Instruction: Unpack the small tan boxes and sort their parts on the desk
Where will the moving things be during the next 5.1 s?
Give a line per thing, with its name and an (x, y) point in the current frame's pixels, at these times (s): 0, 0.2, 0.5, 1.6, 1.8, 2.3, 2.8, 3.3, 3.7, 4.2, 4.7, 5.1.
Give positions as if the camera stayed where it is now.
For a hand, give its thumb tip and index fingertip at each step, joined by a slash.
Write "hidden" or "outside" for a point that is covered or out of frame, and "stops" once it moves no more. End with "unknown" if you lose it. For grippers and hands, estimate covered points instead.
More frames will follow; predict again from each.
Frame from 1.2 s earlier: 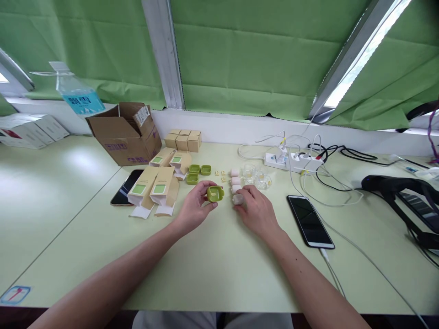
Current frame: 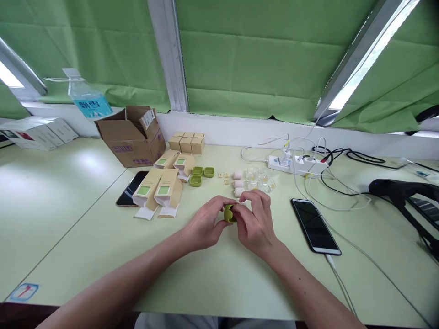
green plastic cap: (229, 214) (227, 210) (207, 184) (213, 182) (210, 181) stops
small yellow ring clip: (233, 207) (236, 209) (230, 183) (226, 182) stops
small tan box: (197, 145) (197, 145) (197, 145) (197, 145) (197, 145) (197, 145) (199, 147) (223, 170) (230, 228) (223, 227) hidden hidden
left hand: (227, 220)/(236, 207) (220, 215)/(233, 202) (205, 193)/(208, 178) (206, 187)/(211, 177) (203, 188)/(208, 178) (190, 155)/(191, 140) (199, 154)/(202, 142) (210, 169)/(226, 160) (205, 226)/(239, 209) (223, 243)/(223, 204) (221, 239)/(229, 233) (221, 240)/(226, 236)
right hand: (240, 208)/(231, 212) (245, 208)/(238, 210) (234, 183)/(230, 188) (223, 241)/(219, 246) (225, 247)/(220, 251) (221, 244)/(218, 251) (220, 237)/(220, 245) (259, 205)/(254, 196) (255, 205)/(246, 200) (231, 229)/(223, 212) (230, 244)/(210, 208) (226, 244)/(206, 203)

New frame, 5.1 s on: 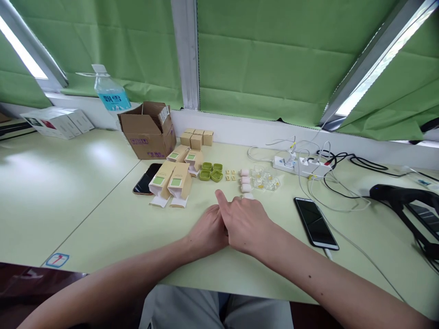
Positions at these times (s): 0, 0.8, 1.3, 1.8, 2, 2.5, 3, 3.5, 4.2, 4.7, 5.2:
small tan box: hidden (234, 211) (233, 207) (228, 205) (230, 206) (229, 207) (230, 208) (234, 211) (233, 211) (235, 215) (238, 220)
green plastic cap: hidden hidden (232, 209) (229, 206) (239, 193) (263, 204) (265, 209) (252, 222) (246, 218) (293, 245) (301, 240)
pale pink rounded piece: hidden hidden hidden hidden (235, 202) (250, 210) (263, 217) hidden hidden hidden hidden
small yellow ring clip: hidden hidden hidden hidden (244, 187) (268, 198) (260, 209) (252, 219) (246, 216) (296, 244) (304, 238)
left hand: (228, 230)/(233, 225) (227, 222)/(232, 207) (227, 222)/(233, 197) (226, 218)/(231, 193) (225, 219)/(228, 193) (225, 219)/(227, 194) (218, 217)/(232, 207) (222, 208)/(230, 213) (240, 191)/(238, 196) (266, 194)/(270, 199) (282, 200)/(280, 195)
right hand: (234, 231)/(217, 194) (250, 207)/(242, 206) (237, 208)/(239, 212) (236, 200)/(231, 203) (248, 188)/(244, 189) (265, 196)/(269, 203) (266, 198)/(267, 203) (234, 227)/(239, 204) (232, 224)/(235, 205) (271, 238)/(276, 223) (279, 232)/(282, 220)

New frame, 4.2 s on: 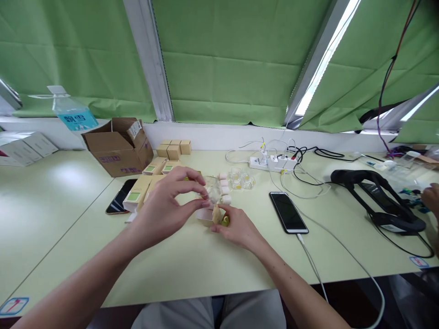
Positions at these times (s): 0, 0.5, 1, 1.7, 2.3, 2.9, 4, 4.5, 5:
small tan box: (211, 216) (214, 219) (216, 223) (212, 214) (211, 188) (211, 187) (215, 191) (213, 193) (211, 196)
green plastic cap: (226, 220) (267, 238) (273, 231) (229, 230) (229, 191) (226, 207) (226, 208) (224, 212) (227, 209)
small yellow ring clip: (226, 218) (269, 236) (275, 229) hidden hidden hidden hidden hidden hidden
clear plastic cover: (213, 195) hidden hidden (237, 193) stops
left hand: (208, 196)/(207, 200) (242, 194)/(246, 198) (256, 197)/(253, 194) (207, 229)/(214, 205) (203, 195)/(207, 182) (203, 196)/(204, 187) (207, 212)/(206, 191) (202, 203)/(207, 193) (205, 205)/(208, 200)
right hand: (213, 228)/(214, 209) (247, 234)/(252, 220) (252, 228)/(257, 216) (219, 233)/(216, 218) (213, 194)/(221, 181) (216, 197)/(216, 184) (215, 195)/(217, 195) (212, 199)/(217, 195) (214, 199)/(220, 197)

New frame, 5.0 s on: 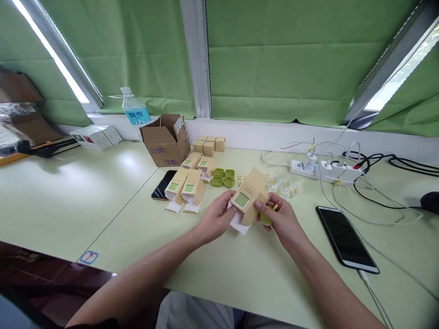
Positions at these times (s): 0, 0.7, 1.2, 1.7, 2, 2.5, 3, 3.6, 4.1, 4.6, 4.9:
small tan box: (248, 198) (231, 182) (241, 152) (248, 157) (253, 161) stops
green plastic cap: (267, 217) (267, 218) (265, 219) (268, 212) (263, 200) (240, 208) (237, 206) (235, 209) (237, 207) (232, 197) (236, 199)
pale pink rounded piece: hidden hidden hidden (266, 220) (257, 208) (246, 214) (244, 210) (243, 213) (245, 210) (266, 199) (264, 217)
small yellow ring clip: hidden hidden hidden hidden (269, 194) hidden hidden hidden hidden (232, 197) (235, 199)
left hand: (242, 208)/(245, 203) (232, 182)/(228, 177) (243, 144)/(238, 144) unknown
right hand: (253, 203)/(257, 201) (254, 202)/(255, 203) (254, 202)/(253, 205) (265, 193)/(261, 198) (264, 207)/(264, 192) (253, 203)/(247, 200) (238, 215)/(239, 203) (242, 216)/(237, 204) (247, 214)/(242, 203) (266, 206)/(267, 197) (268, 220)/(264, 215)

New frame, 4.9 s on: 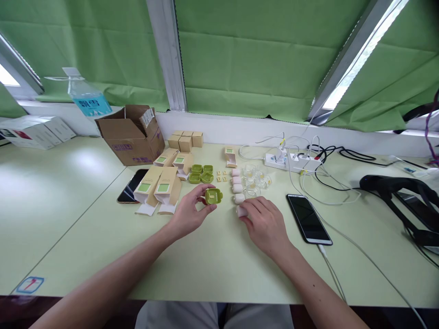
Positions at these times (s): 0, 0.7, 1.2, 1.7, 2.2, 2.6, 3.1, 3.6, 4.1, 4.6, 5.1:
green plastic cap: (213, 196) (216, 198) (216, 198) (219, 201) (218, 208) (218, 210) (202, 194) (197, 193) (197, 189) hidden hidden
small yellow ring clip: (213, 196) (215, 198) (216, 198) (219, 201) (222, 194) (224, 190) (226, 185) stops
left hand: (216, 203)/(214, 189) (217, 207)/(217, 191) (218, 207)/(218, 192) (220, 210)/(220, 193) (220, 216)/(224, 201) (221, 218)/(225, 205) (201, 201)/(206, 188) (192, 199)/(198, 188) (190, 195)/(194, 186) (210, 182)/(210, 185) (208, 179)/(208, 182)
right hand: (244, 213)/(241, 208) (246, 213)/(245, 208) (247, 211)/(246, 207) (238, 207)/(231, 207) (227, 204)/(219, 210) (228, 206)/(221, 212) (230, 184)/(227, 188) (234, 181)/(231, 186) (245, 203)/(240, 208) (241, 208)/(237, 215) (240, 210)/(236, 216)

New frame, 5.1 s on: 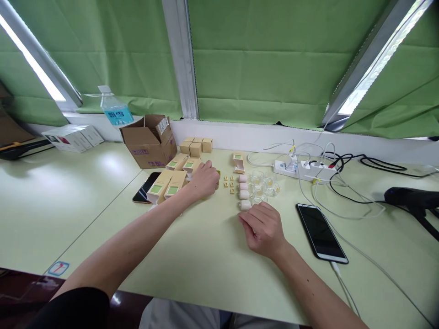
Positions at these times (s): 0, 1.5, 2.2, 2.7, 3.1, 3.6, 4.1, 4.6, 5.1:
small tan box: (207, 145) (235, 173) (227, 223) (224, 222) (220, 214) (226, 216) (227, 214) (227, 215) (223, 218)
left hand: (215, 183)/(215, 187) (218, 173)/(229, 161) (218, 237)/(226, 208) (223, 235)/(225, 209) (220, 231)/(227, 212) (226, 235)/(222, 203) (224, 224)/(221, 215) (224, 223)/(227, 206) (225, 226)/(226, 202)
right hand: (244, 216)/(240, 222) (253, 212)/(251, 197) (236, 223)/(229, 214) (240, 233)/(222, 216) (236, 229)/(216, 210) (243, 202)/(237, 202) (242, 216)/(229, 214) (235, 214)/(235, 224) (230, 212)/(229, 218)

